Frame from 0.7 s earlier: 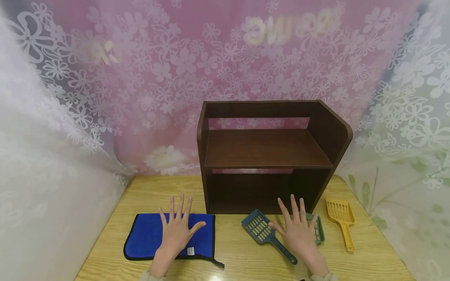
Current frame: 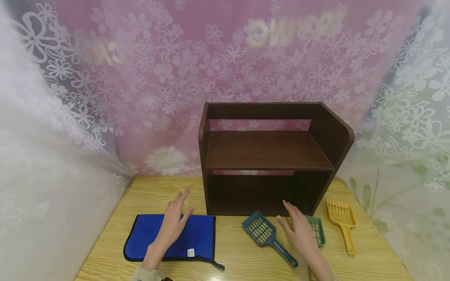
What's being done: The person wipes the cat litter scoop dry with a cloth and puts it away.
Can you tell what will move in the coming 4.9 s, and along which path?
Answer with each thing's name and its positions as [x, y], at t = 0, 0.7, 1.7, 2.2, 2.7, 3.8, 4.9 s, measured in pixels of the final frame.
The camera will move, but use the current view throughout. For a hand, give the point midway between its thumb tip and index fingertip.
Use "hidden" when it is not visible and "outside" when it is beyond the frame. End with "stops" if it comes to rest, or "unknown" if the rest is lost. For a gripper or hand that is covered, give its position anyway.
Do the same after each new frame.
blue cloth with black trim: [173, 238] [173, 238] [173, 237] [174, 238] [178, 229] [182, 237] [192, 239]
dark blue litter scoop: [266, 235] [266, 235] [269, 237] [269, 236] [269, 238] [269, 223] [267, 222]
left hand: [196, 198] [188, 206] [183, 217] [182, 220] [177, 212] [186, 212] [210, 216]
right hand: [284, 208] [285, 229] [280, 236] [280, 242] [281, 244] [283, 234] [277, 230]

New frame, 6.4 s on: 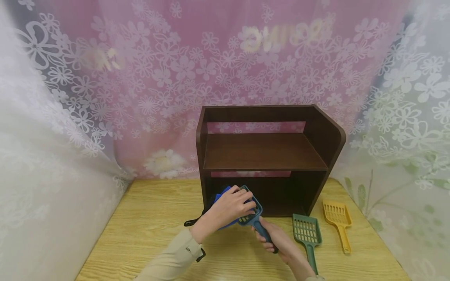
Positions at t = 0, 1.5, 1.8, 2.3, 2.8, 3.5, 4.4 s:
dark blue litter scoop: [253, 216] [254, 216] [251, 219] [251, 219] [251, 218] [256, 213] [258, 207]
left hand: [257, 208] [263, 211] [257, 207] [256, 207] [257, 205] [247, 200] [252, 208]

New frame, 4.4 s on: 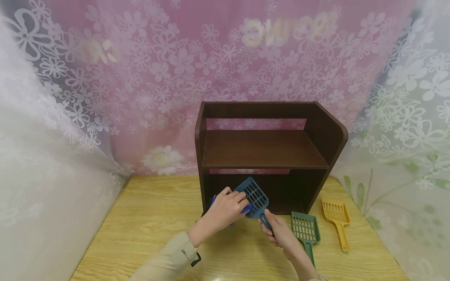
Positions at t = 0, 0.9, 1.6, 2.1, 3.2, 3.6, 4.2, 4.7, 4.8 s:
blue cloth with black trim: [228, 210] [221, 226] [215, 223] [216, 225] [210, 222] [218, 219] [208, 223] stops
dark blue litter scoop: [257, 205] [256, 211] [246, 221] [254, 214] [247, 227] [240, 231] [245, 226] [253, 220] [255, 218]
left hand: [252, 206] [235, 193] [241, 188] [239, 193] [245, 199] [257, 210] [244, 206] [237, 200] [237, 200]
right hand: [267, 216] [268, 222] [262, 232] [268, 225] [265, 230] [260, 233] [262, 229] [271, 225] [272, 224]

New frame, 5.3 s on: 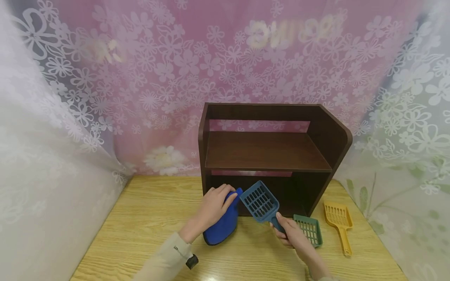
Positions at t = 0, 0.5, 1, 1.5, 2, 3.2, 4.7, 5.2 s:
blue cloth with black trim: [223, 221] [237, 222] [248, 241] [241, 243] [244, 234] [228, 228] [225, 229] [218, 232]
dark blue litter scoop: [266, 209] [261, 210] [266, 200] [264, 202] [265, 205] [263, 219] [269, 212] [270, 206]
left hand: [241, 194] [244, 188] [255, 206] [253, 207] [249, 200] [246, 194] [244, 199] [239, 205]
right hand: [278, 221] [269, 222] [272, 212] [270, 213] [271, 215] [272, 232] [283, 225] [284, 218]

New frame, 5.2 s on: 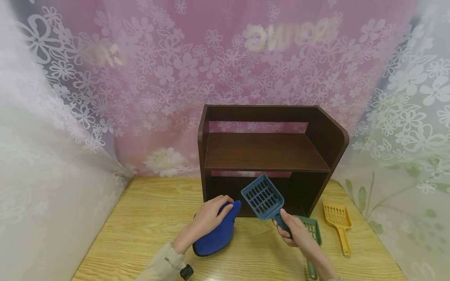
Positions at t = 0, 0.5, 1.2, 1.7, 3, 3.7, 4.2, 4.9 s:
blue cloth with black trim: [217, 232] [212, 236] [205, 238] [204, 238] [204, 238] [206, 238] stops
dark blue litter scoop: [269, 205] [263, 178] [242, 145] [230, 141] [220, 143] stops
left hand: [238, 205] [233, 209] [226, 213] [224, 214] [225, 215] [227, 216] stops
right hand: [282, 218] [274, 191] [251, 154] [235, 146] [246, 145] [293, 169] [309, 196] [326, 235]

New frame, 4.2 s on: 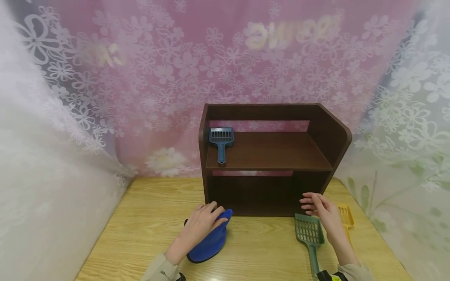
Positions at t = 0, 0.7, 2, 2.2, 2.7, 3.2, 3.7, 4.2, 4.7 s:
blue cloth with black trim: [209, 238] [211, 238] [211, 239] [211, 239] [212, 239] [213, 231] [222, 203] [234, 207] [233, 208]
green litter scoop: [310, 238] [310, 238] [312, 240] [311, 237] [303, 226] [283, 218] [262, 217] [261, 218] [258, 217]
left hand: [230, 216] [232, 216] [233, 217] [233, 217] [233, 216] [235, 211] [246, 189] [264, 206] [260, 207]
right hand: [312, 195] [328, 233] [318, 245] [318, 246] [308, 232] [289, 225] [271, 224] [266, 222] [264, 223]

